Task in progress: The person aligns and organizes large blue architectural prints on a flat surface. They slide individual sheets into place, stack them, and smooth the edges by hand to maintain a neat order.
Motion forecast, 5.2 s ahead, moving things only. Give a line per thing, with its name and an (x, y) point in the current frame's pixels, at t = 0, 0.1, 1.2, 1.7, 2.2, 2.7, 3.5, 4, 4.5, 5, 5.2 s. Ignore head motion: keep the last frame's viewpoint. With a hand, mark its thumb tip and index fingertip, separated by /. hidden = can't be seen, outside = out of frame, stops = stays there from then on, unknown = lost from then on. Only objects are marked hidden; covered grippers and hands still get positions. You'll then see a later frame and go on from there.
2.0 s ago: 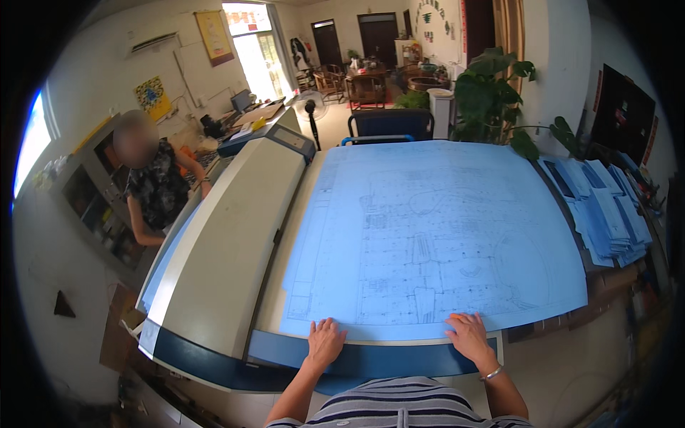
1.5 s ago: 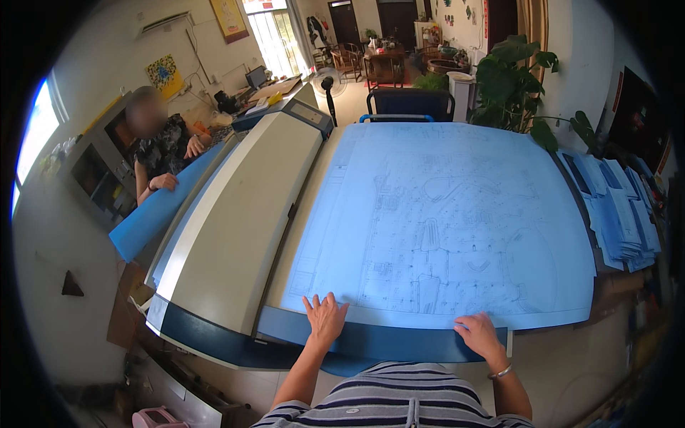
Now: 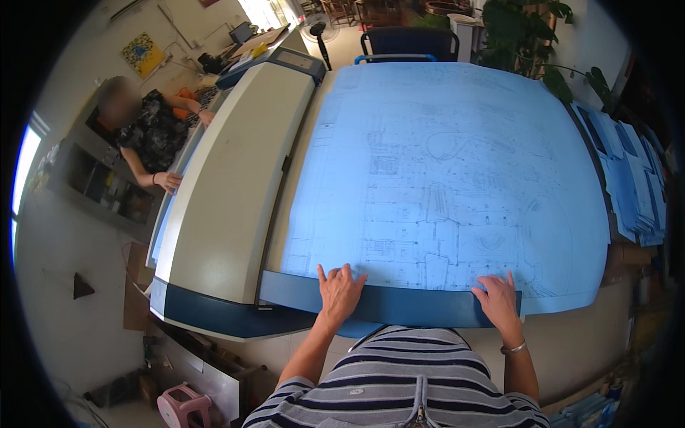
large blue architectural print: (447, 171) (444, 172) (437, 175) (446, 171) (446, 171) (468, 171) (505, 174) (530, 178) (523, 177) (518, 179) (508, 176)
left hand: (362, 277)/(345, 266) (362, 277)/(345, 266) (351, 275)/(333, 267) (341, 272)/(321, 267) (381, 281)/(364, 266) (388, 275)/(361, 264) (474, 282)/(454, 268) (518, 280)/(502, 268) (502, 274)/(481, 269) (525, 279)/(512, 265) (510, 278)/(493, 267)
right hand: (474, 290)/(480, 280) (473, 289)/(479, 279) (464, 296)/(471, 285) (457, 301)/(463, 286) (456, 301)/(461, 286) (497, 296)/(499, 282) (542, 296)/(541, 283) (567, 293)/(566, 282) (577, 286)/(578, 275) stops

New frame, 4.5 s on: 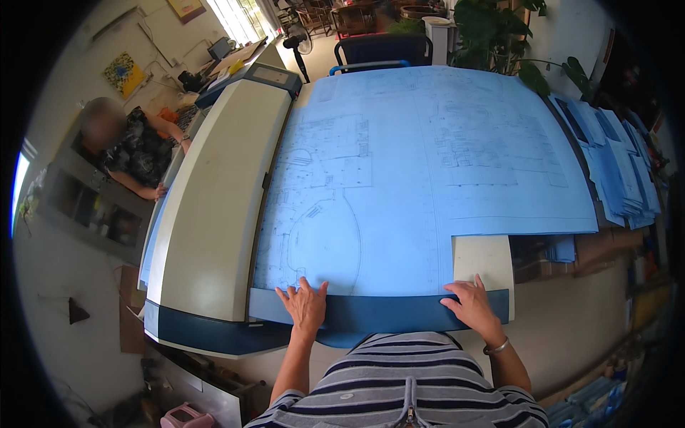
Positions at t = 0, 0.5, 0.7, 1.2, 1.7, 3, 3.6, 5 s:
large blue architectural print: (353, 184) (335, 188) (326, 187) (308, 192) (289, 199) hidden hidden hidden
large blue architectural print: (505, 150) (505, 150) (505, 150) (505, 150) (505, 150) (433, 142) (438, 138) (412, 173)
left hand: (325, 286)/(302, 280) (355, 292)/(335, 277) (336, 290)/(314, 278) (351, 293)/(330, 278) (335, 288)/(313, 277) (339, 288)/(324, 276) (365, 242)/(366, 220) (362, 283)/(345, 278)
right hand: (443, 303)/(446, 290) (444, 302)/(446, 289) (443, 302)/(445, 289) (444, 302)/(446, 289) (444, 301)/(446, 289) (460, 235)/(454, 228) (463, 226)/(457, 224) (464, 291)/(473, 275)

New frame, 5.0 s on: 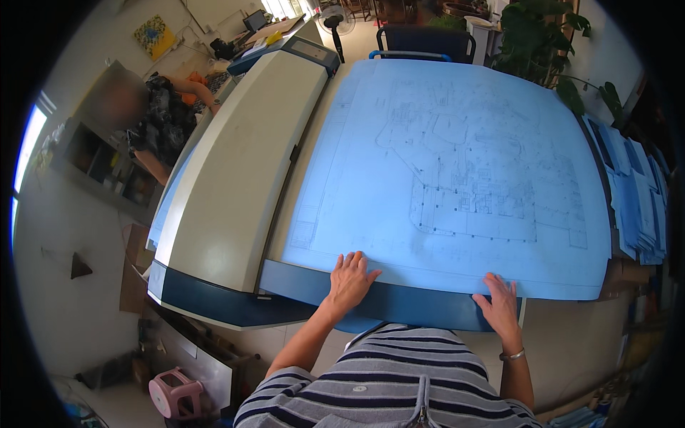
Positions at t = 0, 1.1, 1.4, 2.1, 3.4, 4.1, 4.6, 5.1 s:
large blue architectural print: (449, 171) (442, 172) (444, 172) (446, 176) (447, 174) (467, 174) (481, 176) (525, 184)
left hand: (379, 272)/(362, 264) (367, 274)/(350, 260) (367, 276)/(351, 261) (363, 275)/(345, 262) (361, 274)/(341, 259) (360, 267)/(336, 257) (397, 277)/(374, 263) (463, 288)/(443, 270)
right hand: (476, 296)/(486, 281) (477, 293)/(487, 285) (478, 291)/(490, 280) (475, 296)/(486, 285) (473, 300)/(486, 285) (472, 305)/(480, 287) (484, 309)/(490, 292) (526, 309)/(529, 294)

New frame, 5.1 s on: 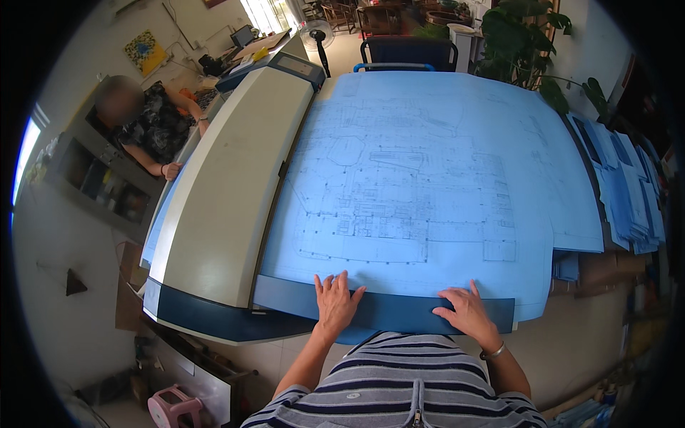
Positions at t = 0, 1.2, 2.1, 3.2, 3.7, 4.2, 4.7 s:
large blue architectural print: (391, 182) (475, 187) (480, 188) (432, 186) (421, 198) stops
large blue architectural print: (570, 187) (570, 187) (570, 187) (570, 187) (568, 171) (556, 165) (562, 167)
left hand: (361, 288)/(341, 271) (444, 293)/(422, 278) (482, 289)/(468, 275) (460, 282)/(439, 275) (457, 280)/(440, 273) (474, 277)/(464, 264) (497, 239)/(501, 227)
right hand: (436, 312)/(441, 297) (521, 307)/(526, 292) (553, 288)/(565, 272) (544, 295)/(550, 277) (556, 247)/(558, 231) (560, 239)/(558, 236) (563, 246)/(559, 244)

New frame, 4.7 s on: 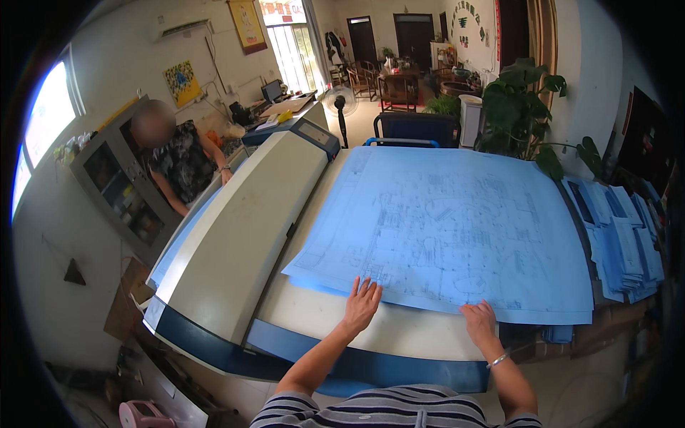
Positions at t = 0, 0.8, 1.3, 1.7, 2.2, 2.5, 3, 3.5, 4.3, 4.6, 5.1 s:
large blue architectural print: (444, 225) (427, 243) (438, 252) (433, 251) (426, 254) (426, 253) (422, 252) (433, 249) (458, 251) (491, 256) (540, 259)
left hand: (374, 299)/(378, 288) (365, 331)/(355, 321) (350, 336)/(339, 328) (348, 339)/(336, 332) (348, 338)/(330, 328) (344, 338)/(325, 329) (345, 337)/(324, 327) (338, 332)/(318, 325) (366, 335)/(345, 325) (388, 340)/(363, 330) (437, 349)/(411, 341)
right hand: (468, 313)/(462, 311) (463, 353)/(468, 340) (457, 360)/(467, 347) (452, 366)/(462, 350) (456, 363)/(467, 352) (457, 364)/(468, 352) (458, 366)/(469, 354) (455, 368)/(465, 354) (467, 371)/(474, 353) (491, 372)/(497, 355) (527, 372)/(530, 356)

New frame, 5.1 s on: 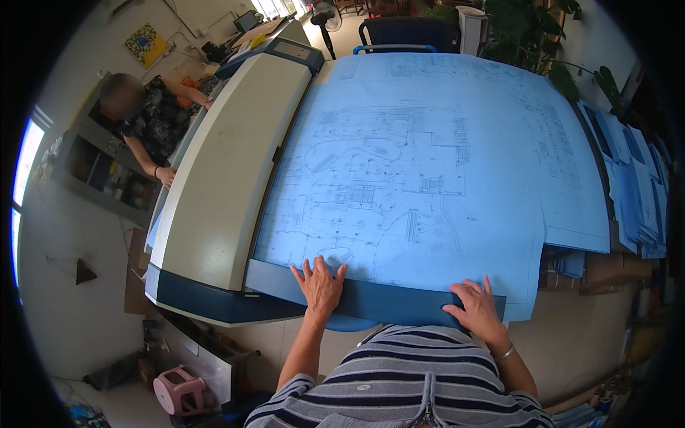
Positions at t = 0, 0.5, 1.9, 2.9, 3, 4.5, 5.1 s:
large blue architectural print: (391, 171) (415, 171) (396, 172) (346, 181) (342, 179) hidden hidden
large blue architectural print: (567, 171) (567, 171) (567, 171) (567, 171) (567, 171) (521, 160) (526, 174)
left hand: (341, 267)/(315, 257) (374, 270)/(344, 263) (392, 269)/(362, 264) (390, 269)/(363, 264) (388, 269)/(362, 264) (417, 255)/(418, 250) (422, 269)/(408, 255)
right hand: (446, 310)/(453, 290) (486, 310)/(492, 292) (510, 304)/(515, 288) (510, 302)/(515, 287) (512, 298)/(516, 281) (521, 269)/(515, 262) (523, 298)/(531, 279)

